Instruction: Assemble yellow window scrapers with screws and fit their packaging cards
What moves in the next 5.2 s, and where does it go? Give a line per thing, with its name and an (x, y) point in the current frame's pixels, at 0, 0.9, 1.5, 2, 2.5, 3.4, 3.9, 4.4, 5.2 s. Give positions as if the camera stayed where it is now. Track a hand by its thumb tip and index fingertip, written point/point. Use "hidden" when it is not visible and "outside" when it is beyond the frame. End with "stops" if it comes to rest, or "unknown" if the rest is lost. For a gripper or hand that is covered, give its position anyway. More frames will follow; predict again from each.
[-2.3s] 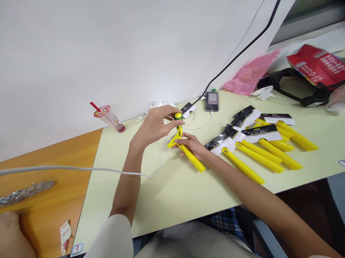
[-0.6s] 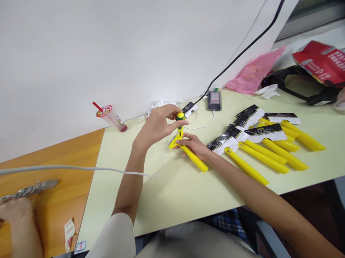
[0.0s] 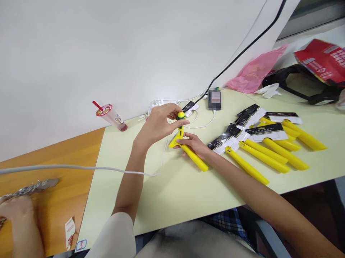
green and yellow screwdriver: (181, 120) (179, 124) (178, 124) (156, 98) (180, 114) (197, 141) (238, 140) (242, 134) (215, 92)
yellow window scraper: (189, 152) (189, 153) (189, 153) (189, 148) (194, 145) (206, 135) (247, 134) (249, 123) (187, 77)
black and white packaging card: (190, 108) (190, 108) (190, 108) (190, 108) (190, 108) (190, 108) (190, 108) (197, 114) (152, 103)
left hand: (192, 121)/(181, 119) (187, 126)/(183, 124) (182, 125)/(184, 122) (154, 89)/(153, 81) (182, 118)/(189, 115) (203, 149)/(208, 147) (198, 115)/(194, 106) (197, 121)/(197, 109) (154, 110)/(150, 101)
right hand: (175, 141)/(180, 138) (175, 142)/(180, 139) (175, 142)/(179, 138) (178, 132)/(181, 133) (184, 129)/(183, 129) (205, 113)/(201, 123) (240, 111)/(235, 119) (241, 100)/(237, 108) (188, 51)/(199, 70)

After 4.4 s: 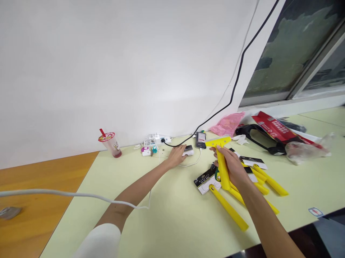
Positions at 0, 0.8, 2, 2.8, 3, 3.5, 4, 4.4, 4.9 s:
green and yellow screwdriver: (218, 173) (195, 141) (181, 137) (176, 143) (175, 145) (175, 147) (177, 147) stops
yellow window scraper: (222, 165) (178, 128) (164, 125) (160, 136) (160, 139) (162, 140) (163, 139) stops
black and white packaging card: (187, 150) (152, 139) (159, 145) (153, 152) (154, 154) (156, 153) (157, 150) (160, 150) (161, 148)
left hand: (187, 156)/(187, 146) (152, 145)/(151, 137) (153, 148)/(155, 153) (152, 145)/(153, 147) (154, 146)/(154, 148) (155, 144)/(155, 147) (160, 162)/(160, 144) (158, 158)/(161, 144) (149, 147)/(161, 141)
right hand: (215, 146)/(214, 151) (179, 117)/(186, 125) (170, 116)/(174, 127) (162, 121)/(168, 130) (161, 123)/(166, 132) (163, 126)/(167, 131) stops

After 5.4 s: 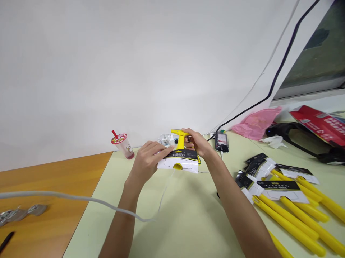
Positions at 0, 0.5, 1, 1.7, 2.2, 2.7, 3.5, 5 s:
green and yellow screwdriver: (198, 157) (201, 154) (203, 154) (201, 147) (203, 146) (202, 148) (212, 147) (216, 146)
yellow window scraper: (181, 143) (181, 145) (182, 145) (181, 140) (182, 134) (185, 133) (180, 129) (185, 136)
black and white packaging card: (180, 160) (177, 165) (180, 162) (183, 151) (172, 144) (185, 150) (173, 144) (182, 149)
left hand: (167, 153)/(176, 148) (167, 152)/(175, 146) (167, 153)/(179, 142) (171, 151)/(178, 143) (180, 147)/(174, 139) (193, 152)/(192, 147) (167, 147)/(171, 132) (182, 149)/(181, 145)
right hand: (180, 129)/(186, 135) (184, 127)/(188, 137) (186, 123)/(184, 133) (190, 121)/(183, 126) (191, 117)/(186, 124) (185, 124)/(188, 120) (198, 118)/(192, 123) (203, 118)/(197, 126)

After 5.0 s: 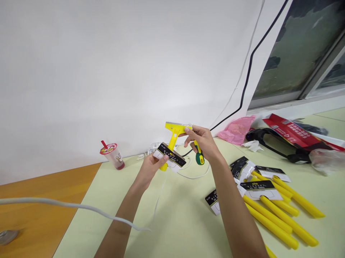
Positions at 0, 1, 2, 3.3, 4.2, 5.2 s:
green and yellow screwdriver: (198, 152) (197, 155) (201, 154) (206, 159) (207, 159) (207, 164)
yellow window scraper: (171, 144) (169, 141) (176, 151) (178, 164) (177, 166) (166, 166)
black and white packaging card: (170, 156) (168, 154) (174, 160) (177, 155) (177, 155) (170, 152)
left hand: (170, 156)/(170, 153) (166, 153)/(167, 153) (177, 164)/(186, 166) (179, 157)/(183, 159) (179, 158)/(180, 159) (173, 163)/(170, 162)
right hand: (186, 127)/(182, 134) (179, 129)/(177, 128) (181, 132)/(181, 131) (179, 143)/(179, 144) (177, 145)/(180, 146) (174, 156)/(175, 153)

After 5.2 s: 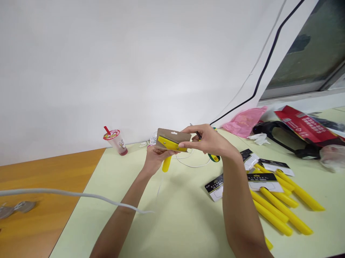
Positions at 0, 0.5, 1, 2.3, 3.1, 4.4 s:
green and yellow screwdriver: (211, 154) (205, 152) (208, 154) (216, 152) (267, 245) (314, 235)
yellow window scraper: (168, 154) (165, 162) (164, 167) (175, 158) (198, 249) (218, 232)
black and white packaging card: (173, 140) (163, 140) (165, 142) (181, 133) (201, 187) (203, 207)
left hand: (176, 151)/(172, 150) (172, 148)/(169, 149) (174, 151)/(168, 154) (175, 150)/(179, 144) (189, 199)/(188, 179) outside/(219, 248)
right hand: (178, 144)/(178, 141) (174, 144)/(172, 128) (175, 144)/(177, 147) (188, 126)/(189, 126) (219, 195)/(216, 176) (338, 233)/(322, 208)

